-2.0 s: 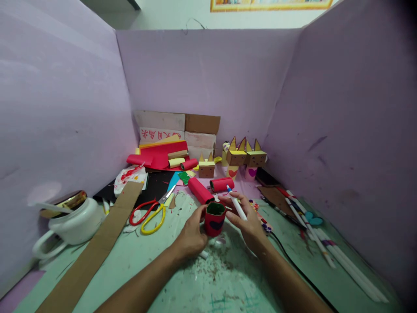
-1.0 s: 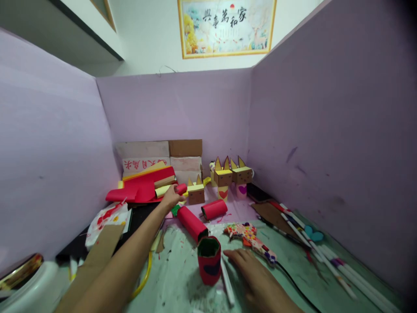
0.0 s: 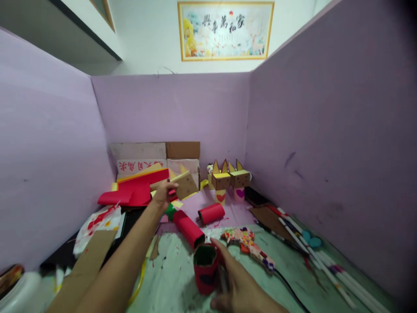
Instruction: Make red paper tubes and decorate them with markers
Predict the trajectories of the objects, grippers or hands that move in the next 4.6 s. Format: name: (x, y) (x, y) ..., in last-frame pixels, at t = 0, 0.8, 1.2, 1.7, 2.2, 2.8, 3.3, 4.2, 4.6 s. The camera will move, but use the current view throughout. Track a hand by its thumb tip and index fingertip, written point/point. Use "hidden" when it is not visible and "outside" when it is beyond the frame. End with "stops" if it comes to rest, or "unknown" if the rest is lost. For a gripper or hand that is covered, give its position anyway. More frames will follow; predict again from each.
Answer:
short red tube with dark heart: (206, 269) (206, 271) (208, 279) (209, 287) (208, 281) (202, 270) stops
cardboard cat head: (183, 183) (209, 243) (209, 247) (201, 244) (207, 242) (204, 218) (207, 220) (205, 222) (205, 223)
left hand: (178, 179)/(179, 178) (192, 250)/(193, 219) (200, 257)/(193, 216) (197, 257)/(192, 212) (222, 303)/(216, 266) (212, 295)/(207, 274) (212, 294)/(211, 271) (207, 288)/(209, 274) (208, 293)/(209, 276)
right hand: (208, 308)/(205, 237) (200, 290)/(199, 252) (208, 302)/(204, 243) (208, 266)/(204, 208) (210, 262)/(208, 215) (209, 225)/(206, 208) (210, 220)/(206, 217) (205, 227)/(204, 218) (205, 229)/(204, 218)

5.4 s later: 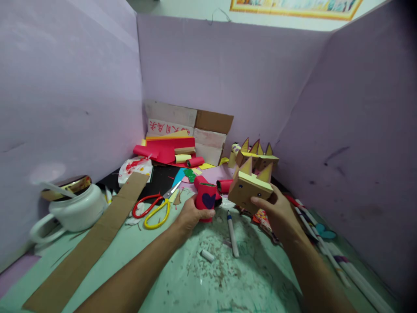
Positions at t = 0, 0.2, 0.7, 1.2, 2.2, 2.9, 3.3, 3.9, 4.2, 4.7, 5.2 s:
short red tube with dark heart: (207, 202) (203, 197) (201, 196) (193, 191) (188, 185) (213, 165) (210, 167) stops
white marker with blue band: (233, 236) (233, 236) (233, 236) (233, 236) (233, 236) (230, 237) (233, 235) (232, 236) (237, 215) (253, 203) (241, 203)
cardboard cat head: (250, 190) (249, 192) (246, 190) (277, 185) (260, 187) stops
long red paper tube: (200, 183) (200, 183) (200, 183) (200, 183) (200, 183) (200, 183) (200, 183) (213, 188) (208, 192) (218, 219) (220, 225)
left hand: (217, 214)/(211, 198) (213, 209)/(205, 193) (211, 207)/(203, 194) (205, 199)/(195, 188) (201, 190)/(192, 181) (215, 160)/(212, 159) (207, 172)/(212, 168) (198, 190)/(208, 188) (214, 195)/(203, 188) (228, 221)/(220, 216) (233, 234)/(225, 212)
right hand: (251, 195)/(257, 181) (247, 197)/(256, 180) (246, 197)/(257, 180) (274, 194)/(284, 179) (270, 192)/(267, 181) (226, 239)/(229, 241) (232, 239)/(232, 237) (233, 234)/(230, 231) (235, 220)/(230, 212) (247, 200)/(241, 197) (224, 210)/(235, 196)

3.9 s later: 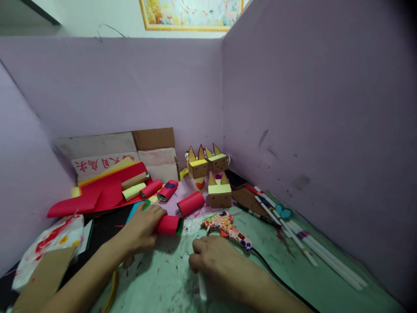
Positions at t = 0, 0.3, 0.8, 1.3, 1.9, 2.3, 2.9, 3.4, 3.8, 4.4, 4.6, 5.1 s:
white marker with blue band: (201, 280) (198, 250) (205, 231) (195, 236) (192, 235) (226, 246) (238, 262) (225, 293) (225, 303) (224, 297) (200, 289) (210, 257)
white marker cap: outside outside outside outside outside outside outside (177, 308) (172, 293) (182, 305) (192, 311) (172, 284)
long red paper tube: (166, 225) (144, 248) (165, 288) (176, 289) (177, 288) (164, 271) (154, 247) stops
left hand: (152, 235)/(166, 222) (158, 245)/(150, 234) (172, 289)/(177, 266) (182, 307)/(183, 255) (189, 305)/(192, 268) (175, 272)/(171, 267) outside/(176, 304) (184, 311)/outside (182, 298)/(179, 291) outside/(188, 303) outside/(200, 310) (185, 291)/(180, 292)
right hand: (202, 276)/(198, 274) (197, 259)/(188, 252) (195, 235)/(192, 228) (171, 264)/(190, 226) (173, 268)/(189, 228) (211, 278)/(212, 248) (234, 277)/(231, 280) (229, 302)/(228, 294) (227, 311)/outside (222, 303)/(223, 297) (210, 299)/(205, 287) (205, 264)/(209, 259)

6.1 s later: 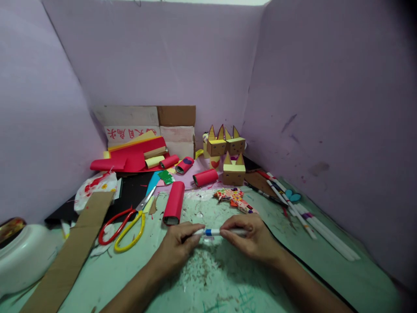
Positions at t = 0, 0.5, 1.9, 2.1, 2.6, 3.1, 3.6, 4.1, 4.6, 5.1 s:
white marker with blue band: (225, 232) (214, 243) hidden hidden hidden hidden (310, 218) stops
white marker cap: (199, 232) (188, 244) hidden hidden hidden hidden hidden hidden hidden hidden
white marker with purple band: (323, 231) (323, 231) hidden hidden hidden (338, 230) (215, 243) (215, 242) (220, 246) (228, 246)
white marker cap: hidden hidden hidden hidden hidden hidden hidden (199, 240) (204, 246) (213, 246)
left hand: (202, 236)/(207, 231) (194, 212)/(210, 228) (185, 216)/(184, 218) (184, 215)/(183, 218) (164, 201)/(162, 200) (173, 203)/(171, 199) (199, 243)/(211, 237) (199, 237)/(198, 247) (199, 239)/(196, 250) (212, 243)/(207, 256)
right hand: (220, 230)/(219, 235) (208, 241)/(213, 248) (313, 218)/(308, 221) (320, 224)/(320, 230) (329, 233)/(329, 243) (335, 238)/(331, 243) (211, 251)/(202, 243) (212, 246)/(214, 248) (213, 244)/(218, 257) (225, 248)/(231, 257)

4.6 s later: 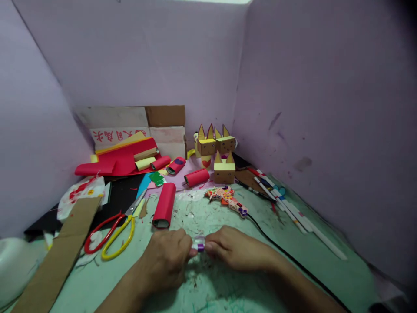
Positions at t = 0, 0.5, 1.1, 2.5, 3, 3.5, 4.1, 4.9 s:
long red paper tube: (164, 205) (164, 205) (164, 205) (185, 216) (171, 218) (168, 216) (181, 238) (179, 232)
white marker with purple band: (208, 247) (217, 246) (232, 228) (208, 196) (210, 201) (208, 202) (201, 210) (215, 207)
left hand: (188, 241)/(185, 252) (200, 244)/(195, 257) (182, 224)/(185, 219) (189, 224)/(188, 208) (169, 227)/(173, 218) (167, 225)/(173, 211) (189, 237)/(191, 224) (190, 227)/(187, 220)
right hand: (202, 245)/(209, 257) (214, 248)/(221, 257) (221, 218)/(223, 219) (194, 199)/(205, 189) (193, 199)/(206, 190) (190, 204)/(204, 192) (183, 220)/(196, 199) (201, 203)/(202, 209)

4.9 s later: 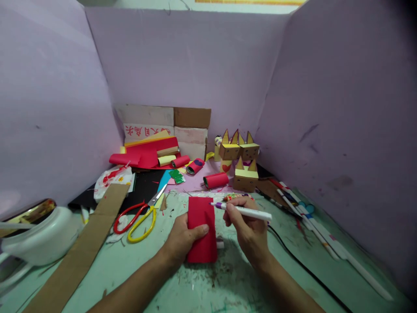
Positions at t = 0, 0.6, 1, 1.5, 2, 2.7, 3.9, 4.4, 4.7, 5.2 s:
long red paper tube: (201, 230) (201, 230) (202, 229) (202, 230) (203, 230) (203, 228) (184, 206) stops
white marker with purple band: (243, 210) (243, 211) (242, 211) (240, 210) (241, 209) (250, 208) (235, 232) (247, 216) (249, 221) (241, 221)
white marker cap: (220, 245) (220, 245) (220, 245) (220, 245) (220, 245) (220, 245) (216, 232) (204, 219) (204, 218) (207, 222)
left hand: (214, 226)/(208, 219) (214, 226)/(209, 218) (215, 225)/(207, 218) (215, 226)/(207, 219) (215, 226)/(208, 218) (216, 224)/(209, 218) (224, 235)/(215, 232) (210, 218)/(204, 222) (210, 219)/(204, 222) (216, 222)/(208, 227)
right hand: (228, 204)/(228, 210) (228, 204)/(227, 211) (228, 202)/(227, 211) (226, 203)/(225, 209) (227, 203)/(228, 213) (235, 199)/(234, 207) (216, 235)/(219, 225) (241, 213)/(230, 211) (238, 218)/(230, 216) (230, 218)/(225, 221)

